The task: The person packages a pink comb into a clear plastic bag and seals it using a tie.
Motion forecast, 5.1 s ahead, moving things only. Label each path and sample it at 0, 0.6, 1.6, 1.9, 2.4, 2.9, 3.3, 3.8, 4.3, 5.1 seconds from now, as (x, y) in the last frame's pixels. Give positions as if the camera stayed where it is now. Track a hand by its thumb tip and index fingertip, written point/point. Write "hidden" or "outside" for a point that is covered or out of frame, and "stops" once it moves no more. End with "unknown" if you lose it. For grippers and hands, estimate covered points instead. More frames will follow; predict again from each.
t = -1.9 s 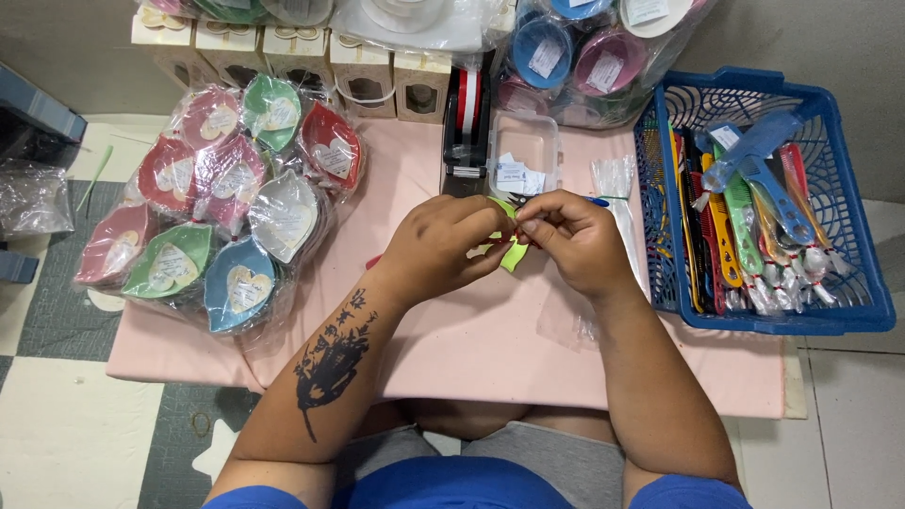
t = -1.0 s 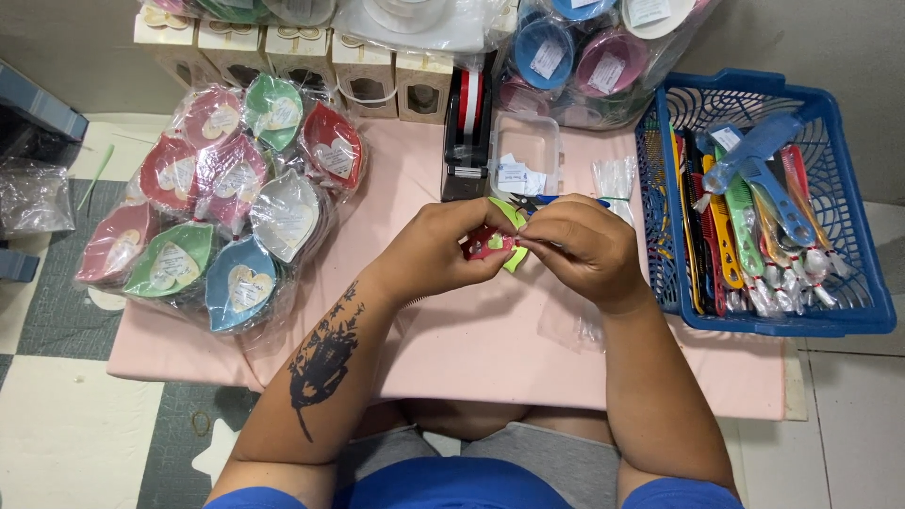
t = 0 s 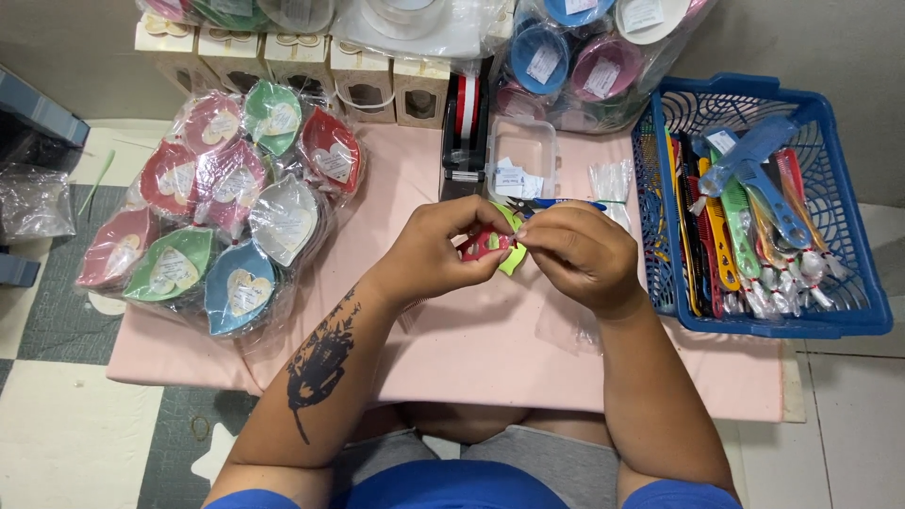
pink comb in clear plastic bag: (479, 249) (478, 248) (479, 248) (480, 248) (478, 251) (482, 250) (380, 258) (379, 256) (390, 203) (387, 202)
left hand: (506, 254)/(511, 226) (509, 253)/(511, 226) (508, 255)/(510, 227) (509, 256)/(511, 230) (507, 258)/(510, 233) (507, 249)/(512, 237) (506, 248)/(515, 242) (514, 252)/(518, 248) (507, 229)/(503, 228) (504, 225)/(507, 232)
right hand: (524, 229)/(517, 238) (522, 233)/(517, 243) (519, 247)/(517, 244) (520, 244)/(519, 242) (516, 241)/(519, 242) (518, 233)/(519, 234) (519, 239)/(520, 240) (518, 243)/(522, 244) (518, 233)/(520, 219) (520, 226)/(517, 222)

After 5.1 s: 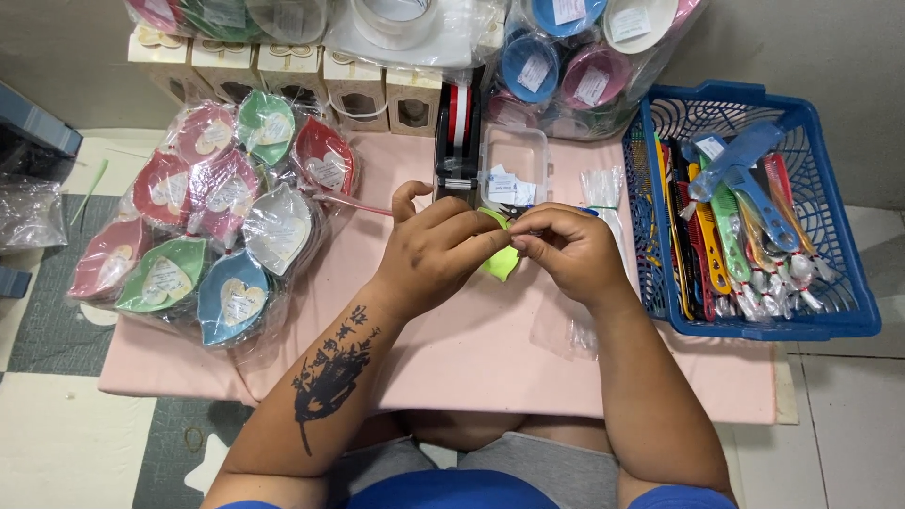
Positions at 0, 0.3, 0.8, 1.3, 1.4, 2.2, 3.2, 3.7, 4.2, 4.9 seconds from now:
pink comb in clear plastic bag: (382, 211) (378, 246) (483, 274) (480, 274) (480, 275) (482, 271) (486, 262) hidden hidden (482, 244)
left hand: (498, 233)/(501, 239) (505, 247)/(506, 239) (495, 263)/(503, 263) (497, 263)/(500, 262) (498, 261)/(501, 261) (497, 258)/(500, 256) (492, 250)/(496, 255) (490, 246)/(491, 242) (492, 247)/(490, 244) (497, 249)/(496, 238)
right hand: (514, 233)/(511, 230) (515, 239)/(514, 230) (502, 262)/(502, 258) (506, 257)/(503, 260) (507, 256)/(504, 261) (506, 253)/(504, 256) (504, 255)/(511, 249) (509, 243)/(512, 226) (509, 237)/(507, 238) (507, 234)/(506, 239)

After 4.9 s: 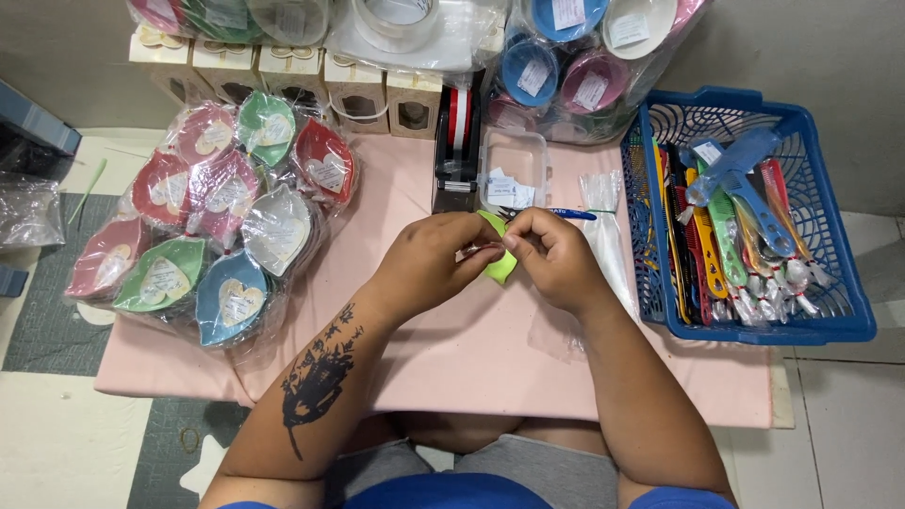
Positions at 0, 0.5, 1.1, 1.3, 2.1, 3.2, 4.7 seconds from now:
pink comb in clear plastic bag: (481, 246) (484, 245) hidden hidden (429, 309) (481, 256) (476, 256)
left hand: (495, 251)/(494, 240) (492, 243)/(497, 232) (497, 234)/(510, 232) (497, 232)/(513, 226) (489, 242)/(493, 232) (491, 249)/(497, 230) (489, 259)/(493, 259)
right hand: (505, 236)/(504, 241) (508, 233)/(506, 218) (516, 228)/(506, 227) (515, 226)/(508, 225) (504, 236)/(506, 235) (499, 242)/(499, 241) (498, 255)/(490, 250)

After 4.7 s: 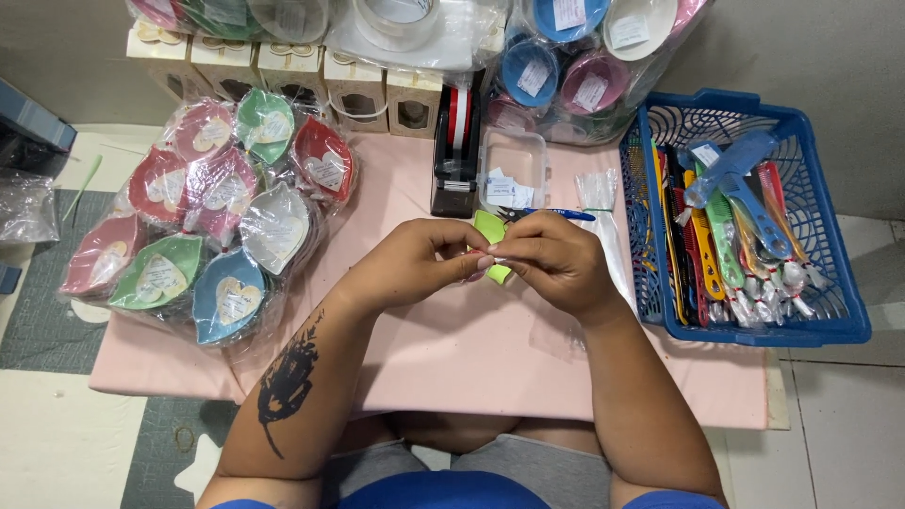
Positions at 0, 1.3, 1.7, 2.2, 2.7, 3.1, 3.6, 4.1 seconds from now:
pink comb in clear plastic bag: (475, 254) (462, 255) (463, 251) (470, 257) (466, 257) (470, 280) stops

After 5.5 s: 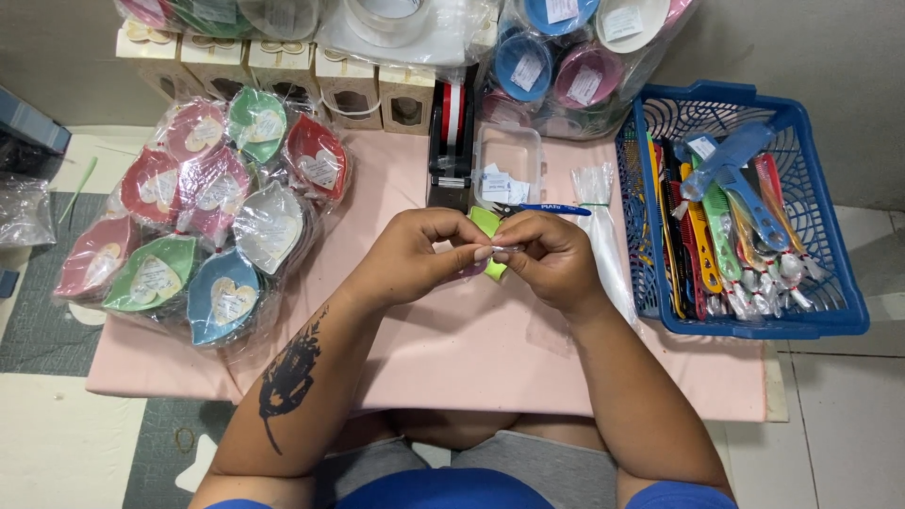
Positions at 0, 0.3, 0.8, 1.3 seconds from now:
pink comb in clear plastic bag: (452, 279) (443, 285) (435, 289) (435, 289)

